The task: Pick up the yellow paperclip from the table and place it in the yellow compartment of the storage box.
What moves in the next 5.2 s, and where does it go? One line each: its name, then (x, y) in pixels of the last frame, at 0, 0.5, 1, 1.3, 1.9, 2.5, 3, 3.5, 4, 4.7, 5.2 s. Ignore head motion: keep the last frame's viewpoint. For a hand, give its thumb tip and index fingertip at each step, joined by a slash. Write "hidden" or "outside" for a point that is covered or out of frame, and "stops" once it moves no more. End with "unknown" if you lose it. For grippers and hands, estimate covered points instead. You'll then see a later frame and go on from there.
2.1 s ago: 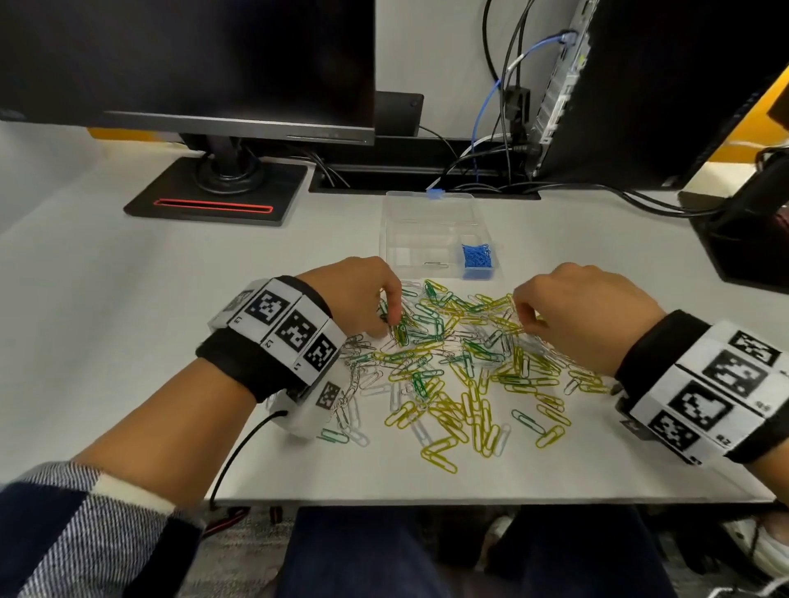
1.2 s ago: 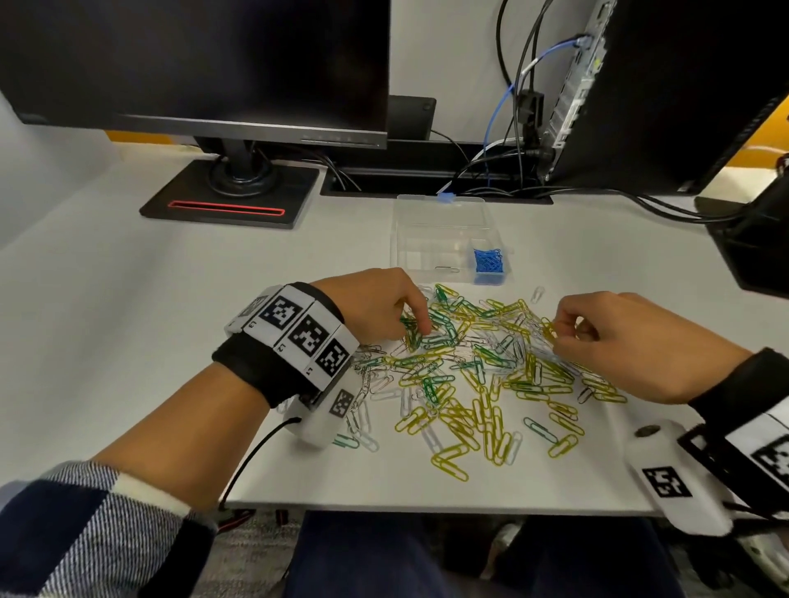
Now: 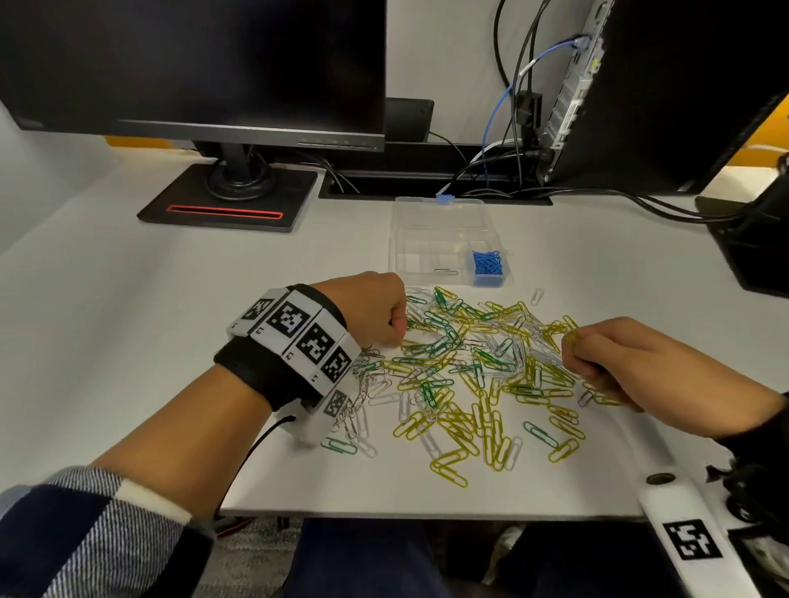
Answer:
bunch of yellow paperclips: hidden hidden (417, 277) (413, 245) (434, 265) hidden hidden hidden (446, 298) hidden hidden
bunch of yellow paperclips: hidden (595, 360) (594, 358) hidden hidden hidden (549, 375) hidden hidden (545, 377) (525, 384)
small cluster of yellow paperclips: (449, 469) (449, 469) (449, 469) (449, 469) (449, 469) (449, 469) (449, 469) (449, 469) (449, 469) (449, 469) (458, 516)
left hand: (400, 334)/(396, 337) (404, 297)/(387, 304) (408, 289)/(406, 311) (415, 231)/(383, 258) (421, 288)/(423, 285) (467, 428)/(465, 392) (474, 414)/(465, 399) (465, 389)/(469, 389) (459, 290)/(444, 282) (448, 265)/(432, 297) (476, 473)/(445, 434)
right hand: (572, 344)/(603, 371) (553, 331)/(510, 353) (559, 334)/(547, 339) (559, 317)/(592, 337) (519, 384)/(519, 407) (474, 419)/(502, 406) (509, 378)/(529, 404) (591, 379)/(591, 369) (596, 367)/(566, 333) (496, 412)/(494, 396) (480, 421)/(484, 399)

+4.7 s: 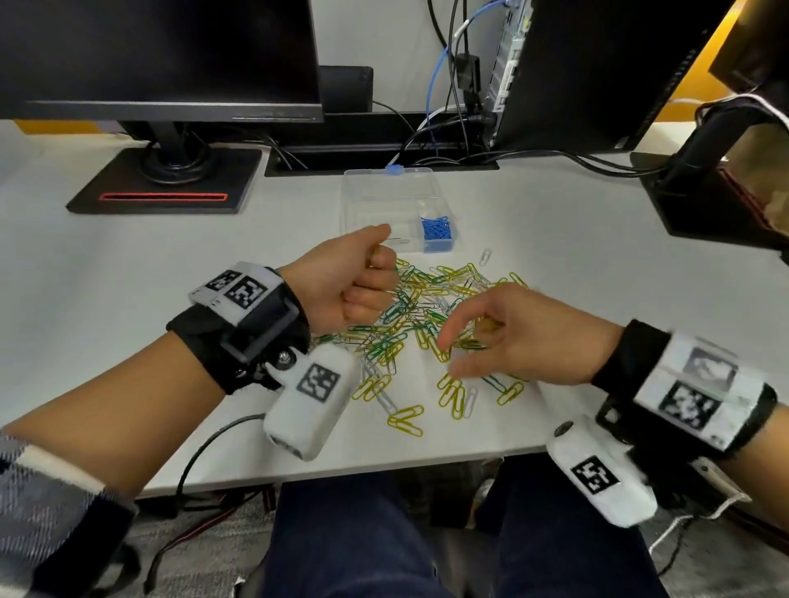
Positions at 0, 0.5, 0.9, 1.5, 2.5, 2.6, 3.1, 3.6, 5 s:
bunch of yellow paperclips: (487, 327) (470, 337) (464, 340) (453, 342) (521, 290) (529, 298) (535, 313) (541, 330) hidden
small cluster of yellow paperclips: (406, 420) (416, 462) hidden hidden hidden hidden hidden hidden hidden
left hand: (392, 230)/(376, 262) (429, 421)/(399, 390) (376, 395)/(390, 382) (390, 419)/(393, 393) (417, 319)/(394, 320) (419, 339)/(391, 328) (396, 327)/(393, 328) (407, 345)/(385, 321) (408, 332)/(394, 325)
right hand: (444, 364)/(443, 350) (432, 374)/(435, 355) (433, 379)/(434, 354) (422, 363)/(429, 364) (514, 283)/(517, 295) (515, 272)/(526, 297) (509, 285)/(506, 281) (503, 361)/(504, 361) (549, 264)/(556, 293)

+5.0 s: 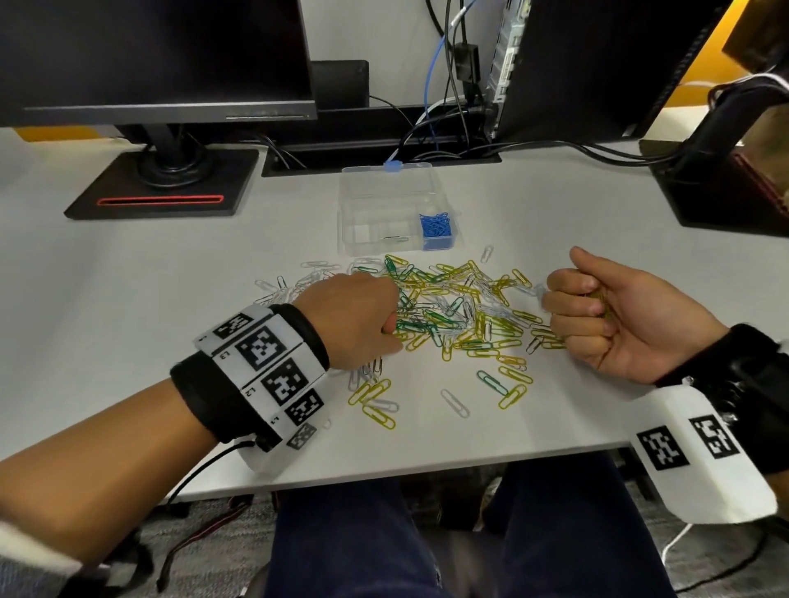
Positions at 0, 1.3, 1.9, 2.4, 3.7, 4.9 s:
left hand: (406, 333)/(392, 327) (401, 240)/(397, 264) (426, 336)/(406, 322) (386, 284)/(375, 286) (386, 268)/(371, 280) (396, 328)/(389, 321)
right hand: (552, 260)/(559, 292) (542, 266)/(546, 282) (550, 274)/(550, 290) (540, 274)/(544, 288) (554, 270)/(550, 282) (505, 358)/(517, 357)

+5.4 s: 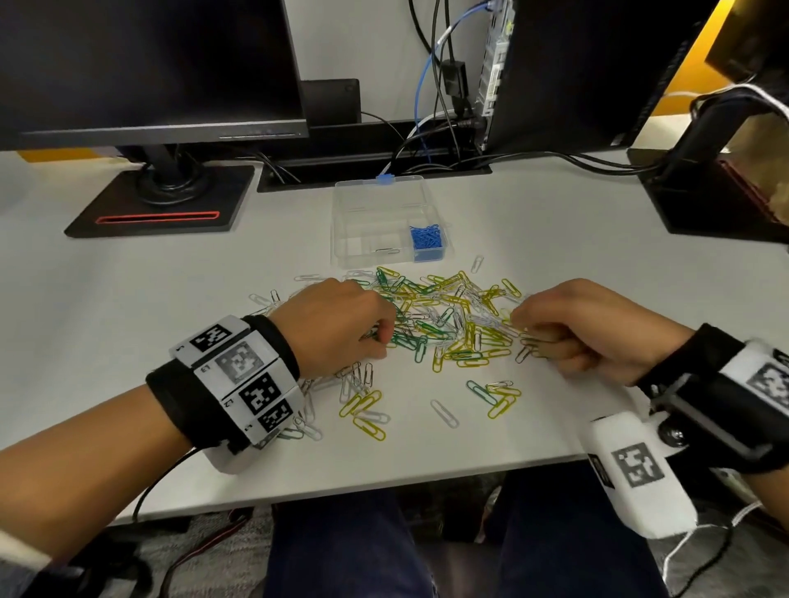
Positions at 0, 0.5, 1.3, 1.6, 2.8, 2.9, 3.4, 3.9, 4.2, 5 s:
bunch of yellow paperclips: hidden hidden (356, 261) (343, 258) hidden hidden hidden (312, 289) (325, 298) hidden
left hand: (391, 344)/(388, 338) (397, 339)/(391, 335) (372, 257)/(355, 258) (353, 251)/(352, 249) (376, 412)/(368, 376) (376, 410)/(366, 381) (375, 384)/(359, 381) (335, 280)/(331, 276) (353, 288)/(355, 273) (373, 409)/(380, 377)
right hand: (514, 323)/(558, 319) (540, 286)/(572, 294) (531, 272)/(560, 289) (531, 283)/(544, 286) (501, 399)/(510, 395) (499, 397)/(510, 395) (541, 316)/(567, 316) (552, 286)/(557, 300) (527, 294)/(537, 298) (488, 403)/(493, 399)

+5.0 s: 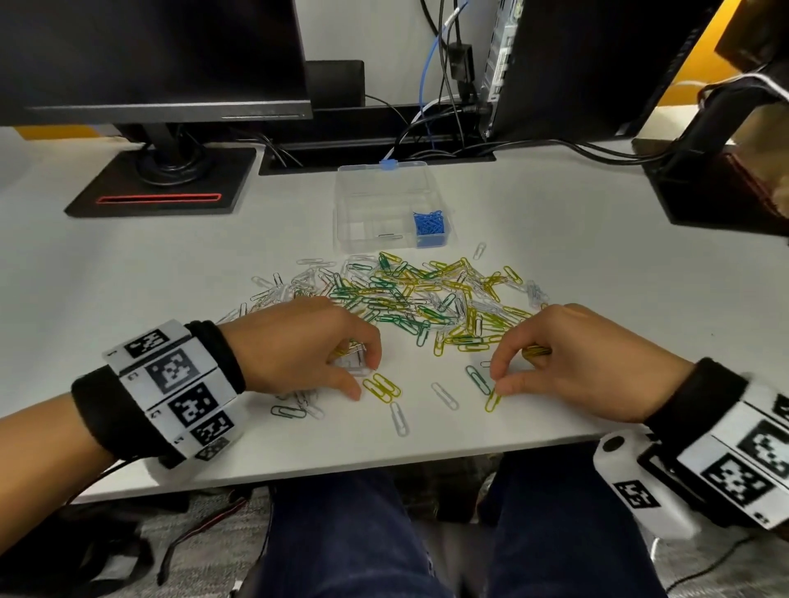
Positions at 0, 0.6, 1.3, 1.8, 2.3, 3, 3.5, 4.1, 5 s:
bunch of yellow paperclips: hidden hidden hidden (372, 230) (368, 249) (376, 236) (399, 265) (369, 259) (315, 205)
bunch of yellow paperclips: (535, 351) (532, 354) (545, 321) (540, 314) (527, 302) (532, 301) (508, 285) (484, 269) (594, 286)
left hand: (375, 391)/(382, 360) (396, 380)/(388, 371) (401, 327)/(379, 331) (385, 224)/(370, 232) (389, 242)/(377, 245) (390, 224)/(376, 239) (408, 254)/(393, 266) (385, 236)/(374, 247) (325, 199)/(323, 189)
right hand: (488, 386)/(493, 382) (490, 384)/(501, 387) (521, 305)/(533, 312) (511, 302)/(491, 301) (504, 285)/(506, 285) (512, 278)/(492, 276) (419, 241)/(401, 264) (448, 253)/(428, 247) (575, 253)/(562, 244)

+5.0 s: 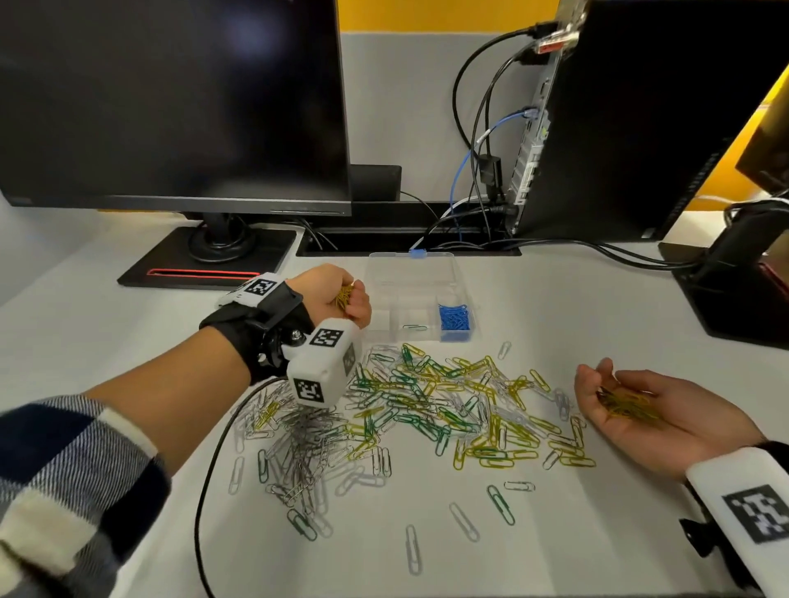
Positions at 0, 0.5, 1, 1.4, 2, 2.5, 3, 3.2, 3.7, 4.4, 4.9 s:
bunch of yellow paperclips: (345, 295) (357, 289) (366, 300) (373, 308) (383, 322) stops
bunch of yellow paperclips: (629, 404) (631, 401) hidden hidden hidden hidden (500, 306) (400, 269) (375, 292) (389, 318) (389, 318)
left hand: (356, 289)/(354, 285) (366, 277)/(377, 275) (394, 253)/(393, 272) (398, 266)/(404, 284) (388, 267)/(407, 274) (379, 273)/(399, 268) (331, 261)/(349, 242) (290, 259)/(304, 239) (276, 249)/(295, 229) (341, 300)/(350, 302) (368, 327)/(348, 311)
right hand: (606, 366)/(592, 355) (619, 369)/(601, 352) (626, 362)/(650, 366) (661, 366)/(671, 366) (656, 357)/(668, 364) (645, 353)/(662, 360) (469, 283)/(466, 276) (385, 253)/(371, 245) (372, 279)/(351, 276) (384, 267)/(366, 265) (428, 260)/(415, 254)

